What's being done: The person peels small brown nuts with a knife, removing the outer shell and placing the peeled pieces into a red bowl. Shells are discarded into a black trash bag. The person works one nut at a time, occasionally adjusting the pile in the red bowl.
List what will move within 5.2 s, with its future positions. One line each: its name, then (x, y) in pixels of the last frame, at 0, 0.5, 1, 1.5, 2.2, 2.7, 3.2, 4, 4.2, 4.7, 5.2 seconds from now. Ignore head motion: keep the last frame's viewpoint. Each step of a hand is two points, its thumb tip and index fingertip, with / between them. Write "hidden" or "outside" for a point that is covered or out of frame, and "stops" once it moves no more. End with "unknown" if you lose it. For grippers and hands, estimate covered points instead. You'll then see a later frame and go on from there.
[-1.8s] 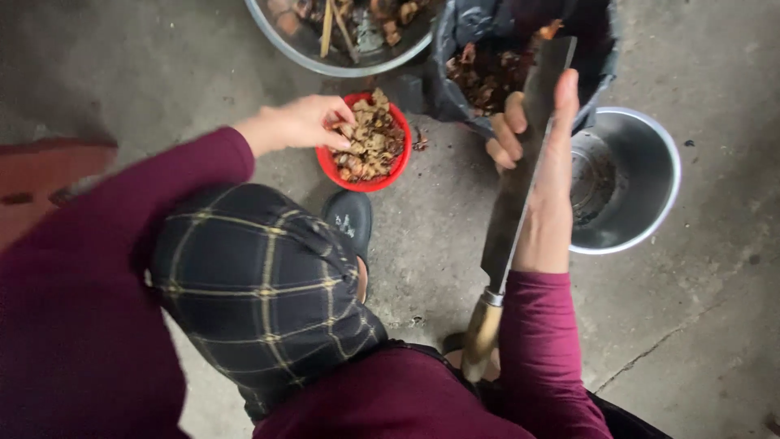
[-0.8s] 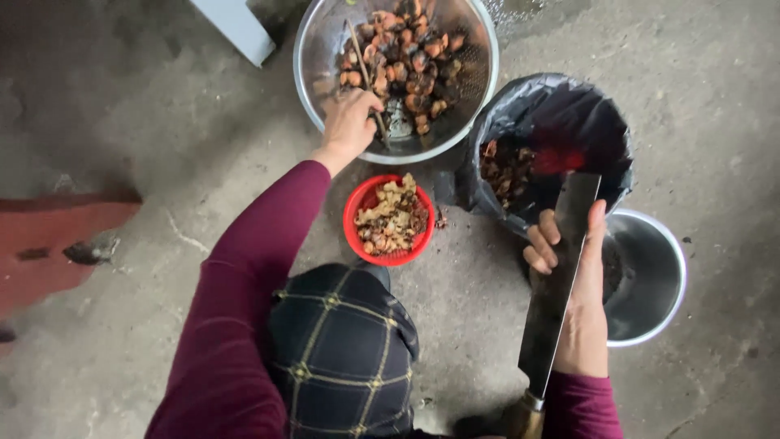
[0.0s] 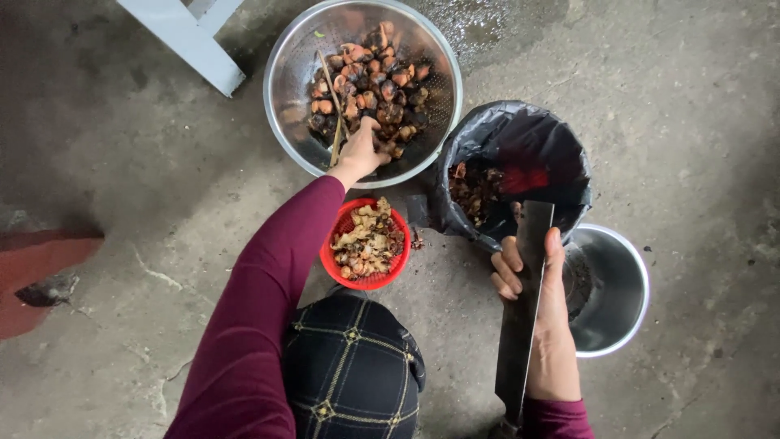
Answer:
large knife with wooden handle: (520, 327) (531, 334) (552, 343) (555, 356) (540, 350) (552, 344) (525, 326) (505, 319) (510, 315) (529, 321) (507, 315)
charred brown nut cluster: (388, 149) (405, 134) (500, 153) (536, 183) (552, 169) (550, 176) (541, 176) (528, 174) stops
left hand: (388, 157)/(377, 132) (409, 129)/(404, 118) (509, 183)/(511, 137) (533, 209)/(536, 168) (564, 197)/(531, 159) (550, 180)/(547, 156) (542, 188)/(532, 160) (525, 190)/(509, 169) (522, 188)/(509, 167) (528, 188)/(515, 166) (532, 185)/(512, 168)
right hand: (564, 220)/(526, 259) (575, 224)/(534, 262) (589, 240)/(563, 168) (558, 239)/(564, 176) (604, 227)/(542, 263) (613, 230)/(576, 167) (553, 217)/(563, 169) (516, 211)/(534, 174) (515, 212)/(536, 174) (562, 217)/(568, 171) (516, 212)/(537, 173)

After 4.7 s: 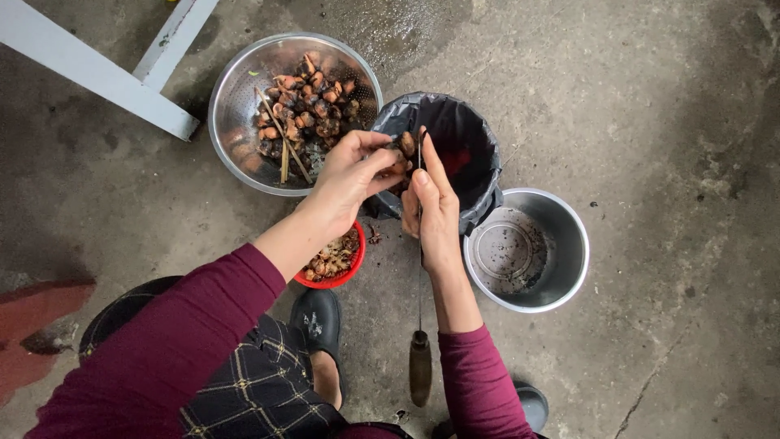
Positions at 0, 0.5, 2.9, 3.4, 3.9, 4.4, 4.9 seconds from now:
large knife with wooden handle: (420, 266) (414, 270) hidden hidden (455, 180) (483, 165) (467, 178)
charred brown nut cluster: (400, 146) (394, 142) hidden (12, 241) (132, 169) (359, 91) (407, 116)
right hand: (420, 171)/(425, 134) (399, 179)/(413, 143) unknown

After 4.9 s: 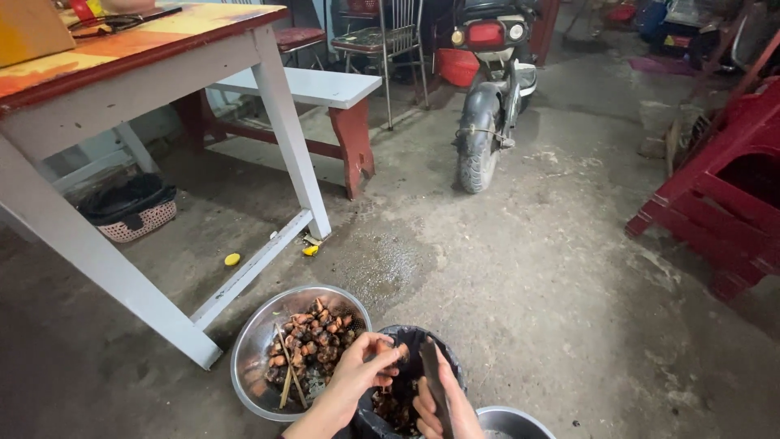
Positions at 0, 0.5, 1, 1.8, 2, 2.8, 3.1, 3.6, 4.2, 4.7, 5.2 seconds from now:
large knife with wooden handle: (440, 400) (429, 416) (428, 420) outside outside outside outside outside outside outside outside
charred brown nut cluster: (390, 352) (391, 344) (388, 342) (394, 327) (394, 335) (392, 351) (387, 354) (392, 354) (397, 357) stops
left hand: (402, 346)/(394, 344) (400, 346)/(398, 345) (398, 347)/(399, 335) (401, 338)/(393, 313) (400, 345)/(395, 320) (399, 363)/(395, 340) (393, 365)/(389, 343) (392, 361)/(393, 341) (399, 367)/(392, 350) (399, 371)/(391, 358) (398, 374)/(396, 351)
right hand: (438, 361)/(426, 337) (424, 364)/(409, 336) (422, 363)/(405, 339) (454, 378)/(456, 329) (424, 379)/(428, 340) (434, 378)/(411, 353) (414, 380)/(406, 351) (449, 376)/(426, 413) (419, 382)/(418, 352) (422, 384)/(413, 351) (447, 381)/(422, 419)

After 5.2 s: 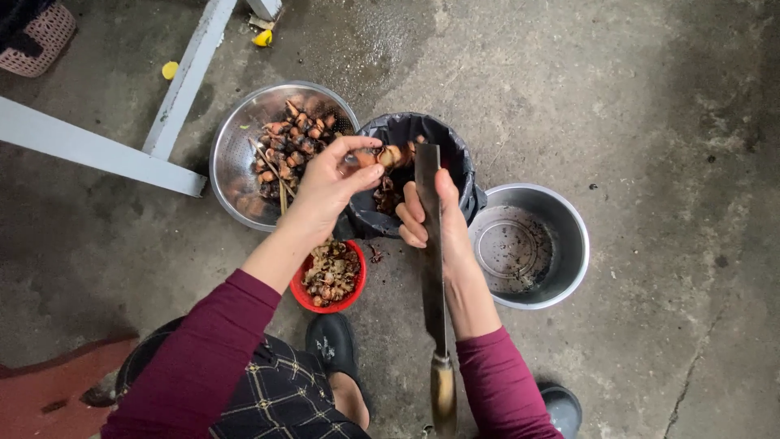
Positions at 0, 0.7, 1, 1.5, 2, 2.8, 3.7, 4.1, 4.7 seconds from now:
charred brown nut cluster: (380, 156) (368, 157) (363, 153) (366, 148) (374, 148) (377, 152) (372, 157) (378, 160) (381, 161)
left hand: (385, 170)/(378, 143) (364, 166)/(387, 143) (363, 160)/(383, 141) (369, 155)/(375, 125) (373, 156)/(374, 128) (379, 158)/(381, 137) (367, 152)/(368, 136) (374, 155)/(370, 148) (373, 155)/(365, 161)
right hand: (447, 169)/(419, 214) (383, 203)/(385, 169) (404, 189)/(374, 178) (403, 184)/(388, 147) (437, 177)/(414, 222) (409, 178)/(381, 158) (445, 176)/(414, 220) (430, 180)/(401, 223) (386, 200)/(402, 152)

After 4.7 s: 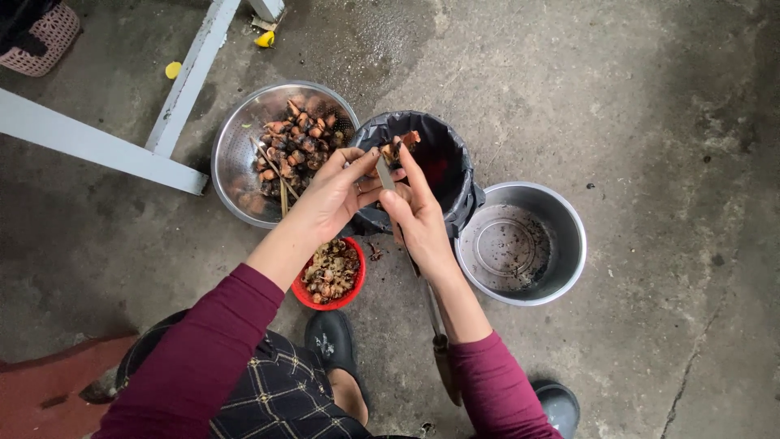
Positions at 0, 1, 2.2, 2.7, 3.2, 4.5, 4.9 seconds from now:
large knife with wooden handle: (428, 283) (431, 290) (422, 292) (419, 297) (419, 298) (416, 289) (419, 296)
charred brown nut cluster: (381, 156) (385, 162) (366, 149) (362, 151) (368, 157) (383, 164) (389, 162)
left hand: (373, 150)/(366, 157) (382, 165)/(378, 153) (374, 147)/(379, 130) (377, 144)/(384, 129) (369, 138)/(379, 126) (376, 149)/(380, 143) (380, 150)/(381, 142)
right hand: (387, 194)/(402, 147) (466, 167)/(429, 207) (408, 186)/(380, 202) (411, 182)/(396, 229) (428, 180)/(401, 222) (401, 186)/(407, 154) (415, 165)/(399, 148)

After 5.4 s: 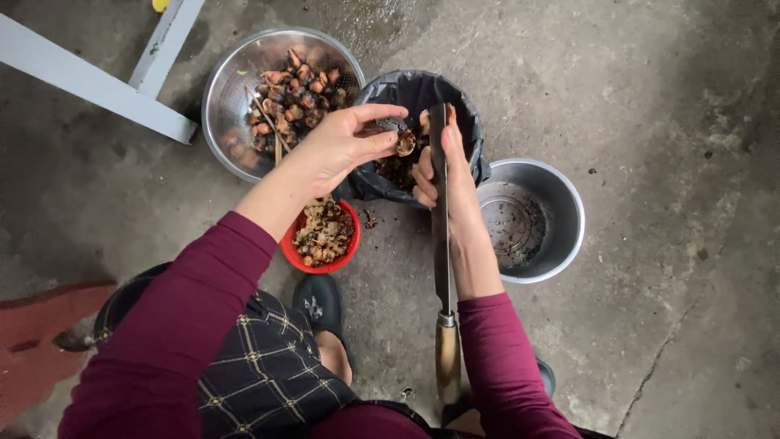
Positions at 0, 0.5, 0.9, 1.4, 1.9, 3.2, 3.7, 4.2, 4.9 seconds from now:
large knife with wooden handle: (442, 250) (431, 246) (425, 252) (432, 253) (435, 256) (434, 257) (437, 253) (434, 249) (429, 258)
charred brown nut cluster: (397, 135) (385, 125) (387, 118) (388, 120) (389, 120) (387, 109) (392, 111) (383, 104) (390, 96)
left hand: (402, 135)/(403, 108) (392, 117)/(385, 103) (397, 127)/(394, 97) (394, 122)/(386, 104) (397, 128)/(396, 104) (391, 121)/(378, 84) (392, 116)/(394, 98) (396, 124)/(386, 57) (400, 115)/(392, 51)
right hand: (446, 125)/(441, 104) (417, 144)/(417, 104) (409, 147)/(411, 110) (438, 137)/(408, 115) (446, 137)/(423, 183) (449, 134)/(423, 183) (455, 142)/(425, 187) (427, 153)/(402, 119) (449, 145)/(421, 191)

